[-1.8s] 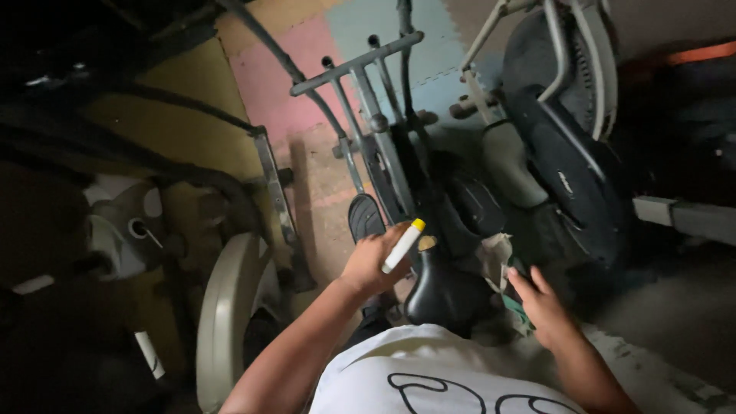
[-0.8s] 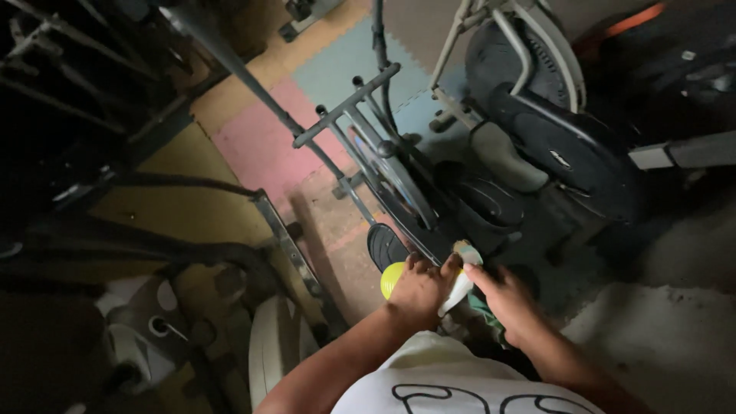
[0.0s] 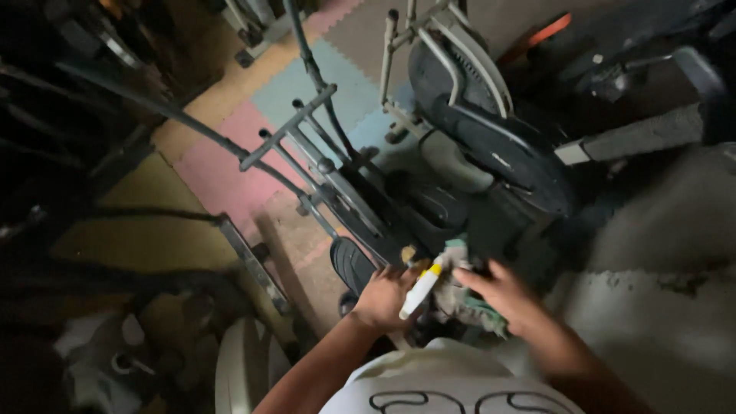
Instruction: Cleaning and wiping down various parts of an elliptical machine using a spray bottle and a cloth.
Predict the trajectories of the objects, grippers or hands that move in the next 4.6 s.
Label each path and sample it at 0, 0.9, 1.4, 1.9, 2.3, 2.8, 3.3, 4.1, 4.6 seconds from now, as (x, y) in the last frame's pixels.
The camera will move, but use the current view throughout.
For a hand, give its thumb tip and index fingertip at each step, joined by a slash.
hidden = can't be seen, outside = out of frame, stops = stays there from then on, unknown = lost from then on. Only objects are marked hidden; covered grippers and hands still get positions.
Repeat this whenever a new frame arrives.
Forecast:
yellow spray bottle with white trigger head: (412, 294) (340, 267) (349, 263) (351, 264) (362, 266) (381, 262) (359, 272) stops
gray and green cleaning cloth: (462, 290) (439, 360) (421, 366) (420, 356) (439, 337) (431, 303) (487, 267) (445, 301) (461, 260)
left hand: (418, 312)/(426, 265) (341, 281)/(358, 274) (348, 272)/(364, 264) (345, 276)/(361, 266) (359, 274)/(386, 265) (382, 268)/(406, 258) (356, 278)/(380, 263) (361, 283)/(386, 273) (361, 281)/(389, 267)
right hand: (463, 271)/(487, 265) (465, 360)/(466, 359) (440, 365)/(442, 364) (428, 355)/(431, 358) (429, 343)/(441, 348) (399, 300)/(426, 291) (472, 250)/(490, 250) (421, 294)/(442, 289) (440, 238)/(452, 247)

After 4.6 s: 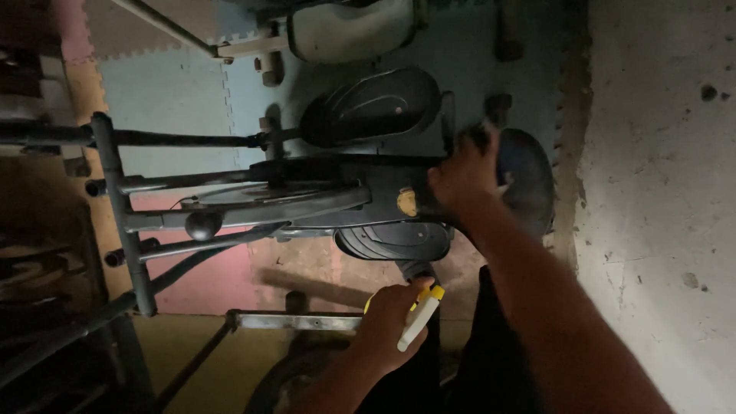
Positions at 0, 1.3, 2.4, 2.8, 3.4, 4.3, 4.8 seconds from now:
yellow spray bottle with white trigger head: (408, 316) (408, 321) (432, 322) (417, 331) (366, 307) (352, 306) (351, 309)
gray and green cleaning cloth: (481, 159) (447, 201) (484, 150) (487, 226) (424, 298) (413, 195) (406, 196)
left hand: (422, 328)/(428, 278) (422, 336)/(426, 287) (446, 333)/(436, 277) (430, 337)/(413, 286) (378, 320)/(375, 286) (361, 324)/(353, 277) (360, 325)/(354, 280)
right hand: (436, 168)/(457, 157) (450, 235)/(413, 221) (467, 172)/(480, 139) (479, 275)/(470, 234) (435, 312)/(429, 284) (397, 215)/(408, 185) (403, 226)/(395, 202)

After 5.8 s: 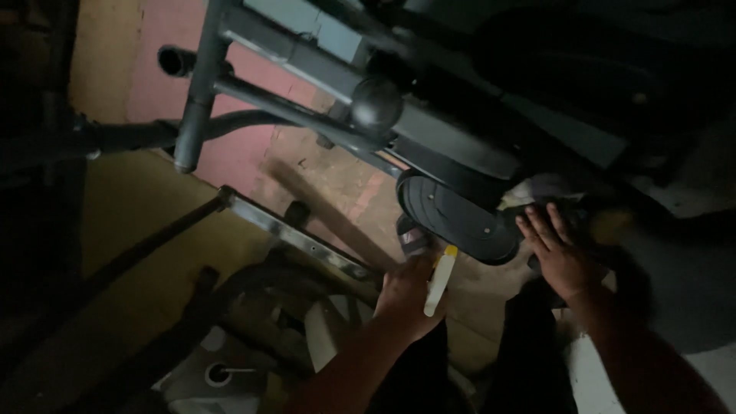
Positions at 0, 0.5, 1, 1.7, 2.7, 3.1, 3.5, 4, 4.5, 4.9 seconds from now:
yellow spray bottle with white trigger head: (432, 285) (411, 280) (429, 287) (498, 293) (530, 281) (534, 275) (596, 236) (646, 206) (608, 198) (558, 188)
gray and green cleaning cloth: (542, 205) (421, 151) (491, 182) (540, 221) (629, 151) (624, 101) (685, 60) (709, 56) (604, 66) (503, 123)
left hand: (446, 299)/(438, 249) (420, 295)/(412, 247) (439, 305)/(428, 257) (510, 310)/(483, 262) (567, 281)/(526, 245) (574, 274)/(521, 190) (626, 195)/(547, 165) (623, 151)/(602, 165) (601, 129)/(558, 153) (561, 136)/(521, 154)
right hand: (538, 234)/(517, 214) (414, 172)/(397, 146) (514, 215)/(477, 189) (593, 216)/(558, 209) (716, 123)/(636, 114) (713, 65)/(629, 56) outside/(675, 29) outside/(689, 28) (646, 66)/(606, 48) (540, 143)/(513, 126)

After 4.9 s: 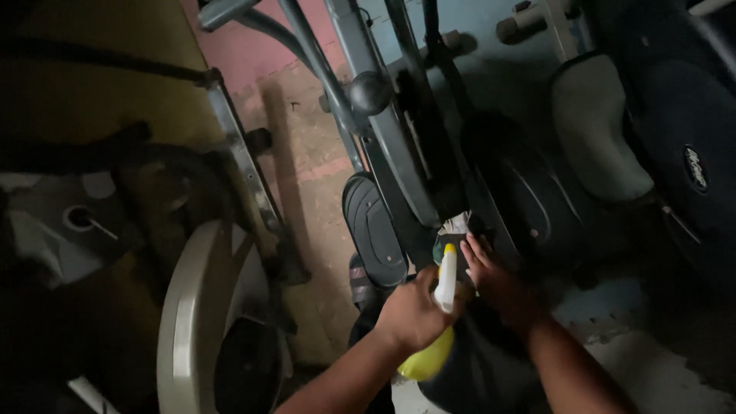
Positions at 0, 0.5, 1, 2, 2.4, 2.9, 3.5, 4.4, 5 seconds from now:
yellow spray bottle with white trigger head: (435, 322) (431, 305) (429, 311) (458, 318) (486, 313) (485, 302) (498, 312) (490, 272) (496, 282)
gray and green cleaning cloth: (458, 236) (443, 132) (463, 239) (493, 278) (553, 205) (522, 175) (619, 236) (521, 130) (558, 183)
left hand: (464, 295)/(438, 278) (452, 295)/(435, 261) (444, 310)/(433, 270) (476, 318)/(466, 273) (528, 296)/(500, 277) (514, 294)/(511, 287) (510, 303)/(514, 289) (512, 265)/(495, 243) (516, 279)/(499, 251)
right hand: (467, 270)/(461, 244) (445, 157)/(447, 146) (474, 267)/(469, 253) (514, 296)/(504, 279) (530, 235)/(530, 209) (520, 209)/(506, 197) (626, 242)/(637, 227) (494, 152)/(492, 126) (525, 212)/(530, 183)

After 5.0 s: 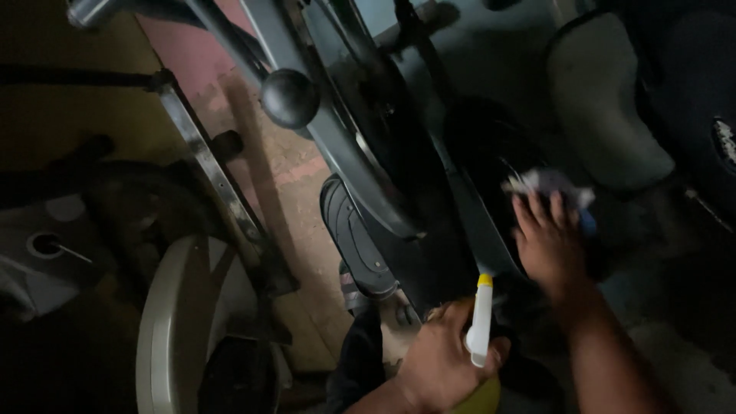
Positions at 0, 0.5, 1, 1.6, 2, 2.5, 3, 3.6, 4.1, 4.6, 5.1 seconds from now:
yellow spray bottle with white trigger head: (475, 348) (482, 371) (477, 376) (457, 342) (463, 325) (486, 306) (452, 278) (450, 277) (451, 280) (447, 282) (445, 277)
gray and green cleaning cloth: (550, 195) (519, 185) (518, 239) (485, 210) (465, 192) (549, 248) (521, 170) (518, 193) (527, 168) (455, 204) (471, 219)
left hand: (499, 348)/(478, 303) (514, 357)/(482, 307) (507, 364)/(483, 313) (484, 333)/(459, 289) (493, 314)/(473, 271) (505, 301)/(500, 268) (462, 279)/(457, 233) (466, 275)/(473, 234) (470, 283)/(473, 249) (468, 284)/(469, 251) (466, 279)/(466, 245)
right hand: (514, 232)/(517, 197) (520, 221)/(502, 211) (507, 291)/(489, 261) (457, 173)/(461, 149) (479, 237)/(466, 199) (552, 268)/(571, 227) (507, 186)/(533, 154) (503, 234)/(496, 195) (494, 208)/(490, 167) (462, 231)/(468, 196) (440, 160)/(448, 135)

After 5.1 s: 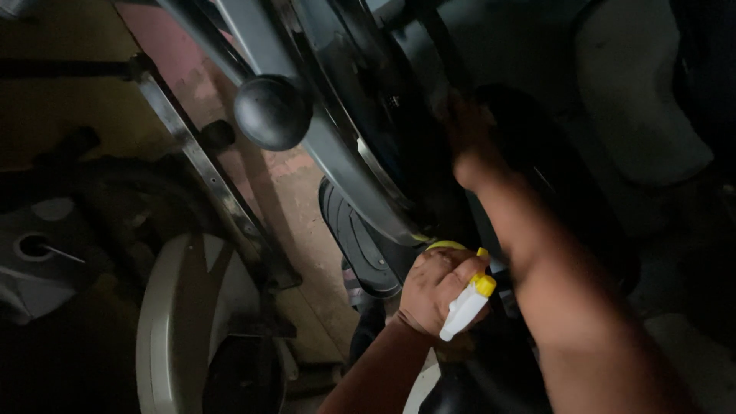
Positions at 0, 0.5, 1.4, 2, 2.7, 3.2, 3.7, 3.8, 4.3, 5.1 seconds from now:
gray and green cleaning cloth: (489, 219) (504, 234) (542, 260) (567, 277) (596, 266) (572, 156) (562, 195) (539, 166) (507, 91) (557, 202)
left hand: (484, 295)/(485, 260) (480, 287)/(484, 256) (481, 295)/(480, 258) (471, 281)/(471, 250) (471, 280)/(474, 250) (478, 284)/(479, 253) (480, 290)/(482, 255) (477, 290)/(480, 253) (481, 299)/(483, 257) (478, 294)/(481, 253)
right hand: (454, 152)/(463, 123) (530, 282)/(512, 234) (468, 154)/(474, 134) (546, 296)/(553, 271) (590, 264)/(648, 238) (571, 160)/(604, 113) (564, 185)/(594, 157) (547, 149)/(565, 125) (514, 108)/(519, 87) (565, 178)/(591, 159)

